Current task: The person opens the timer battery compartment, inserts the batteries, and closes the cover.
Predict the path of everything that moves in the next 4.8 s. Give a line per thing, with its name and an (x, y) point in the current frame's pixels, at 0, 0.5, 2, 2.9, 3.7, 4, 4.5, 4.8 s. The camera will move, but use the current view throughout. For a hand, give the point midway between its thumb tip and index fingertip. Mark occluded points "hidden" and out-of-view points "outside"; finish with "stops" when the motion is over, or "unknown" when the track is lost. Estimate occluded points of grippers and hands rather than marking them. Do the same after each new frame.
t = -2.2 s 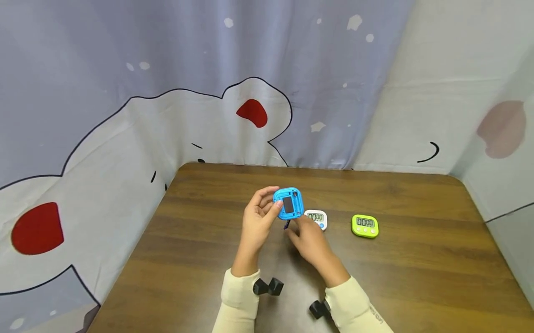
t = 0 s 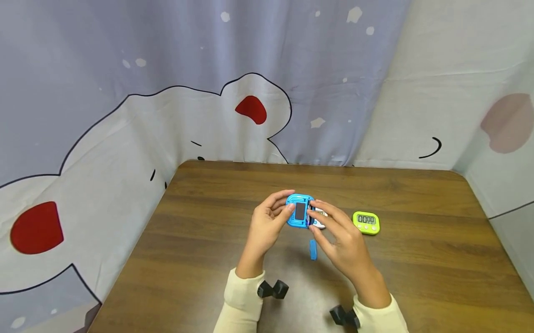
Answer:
right hand: (306, 218) (310, 215) (312, 210) (305, 236) (309, 246) stops

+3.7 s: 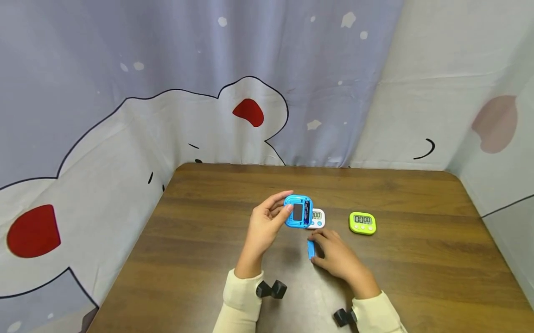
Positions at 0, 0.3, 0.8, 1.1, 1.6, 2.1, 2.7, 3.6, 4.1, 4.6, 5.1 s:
blue digital timer: (298, 211) (299, 212) (299, 211) (299, 212) (299, 212) (306, 216) (313, 219) (313, 219) (316, 222) stops
blue battery cover: (311, 250) (313, 249) (311, 249) (311, 251) (312, 239) (329, 220) (327, 221) (324, 222) (328, 226) (332, 225) (332, 225)
left hand: (289, 199) (290, 199) (290, 199) (290, 200) (291, 199) (298, 203) (305, 206) (305, 206) (309, 208) stops
right hand: (307, 247) (308, 248) (308, 247) (307, 247) (308, 233) (327, 218) (325, 217) (324, 217) (327, 218) stops

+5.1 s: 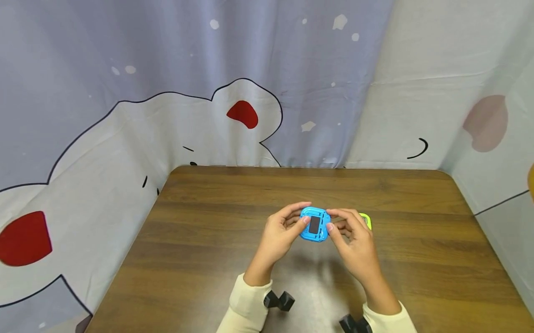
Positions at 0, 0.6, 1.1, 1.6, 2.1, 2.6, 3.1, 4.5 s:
right hand: (324, 218) (325, 218) (325, 219) (325, 219) (328, 227) (327, 229) (328, 228) (323, 222)

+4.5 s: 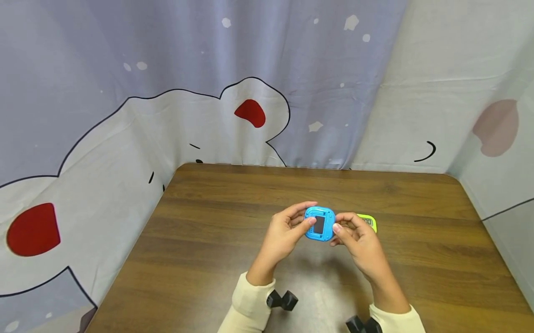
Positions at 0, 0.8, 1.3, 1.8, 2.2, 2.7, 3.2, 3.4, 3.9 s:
blue digital timer: (320, 223) (318, 213) (323, 209) (329, 209) (328, 215) (315, 220) (295, 215) (289, 216) (276, 215)
blue battery cover: (330, 225) (319, 200) hidden hidden hidden hidden hidden hidden hidden
left hand: (313, 211) (306, 202) (310, 204) (318, 211) (317, 213) (307, 219) (288, 215) (283, 214) (272, 214)
right hand: (330, 223) (325, 221) (330, 217) (336, 215) (339, 211) (322, 222) (298, 216) (291, 215) (279, 215)

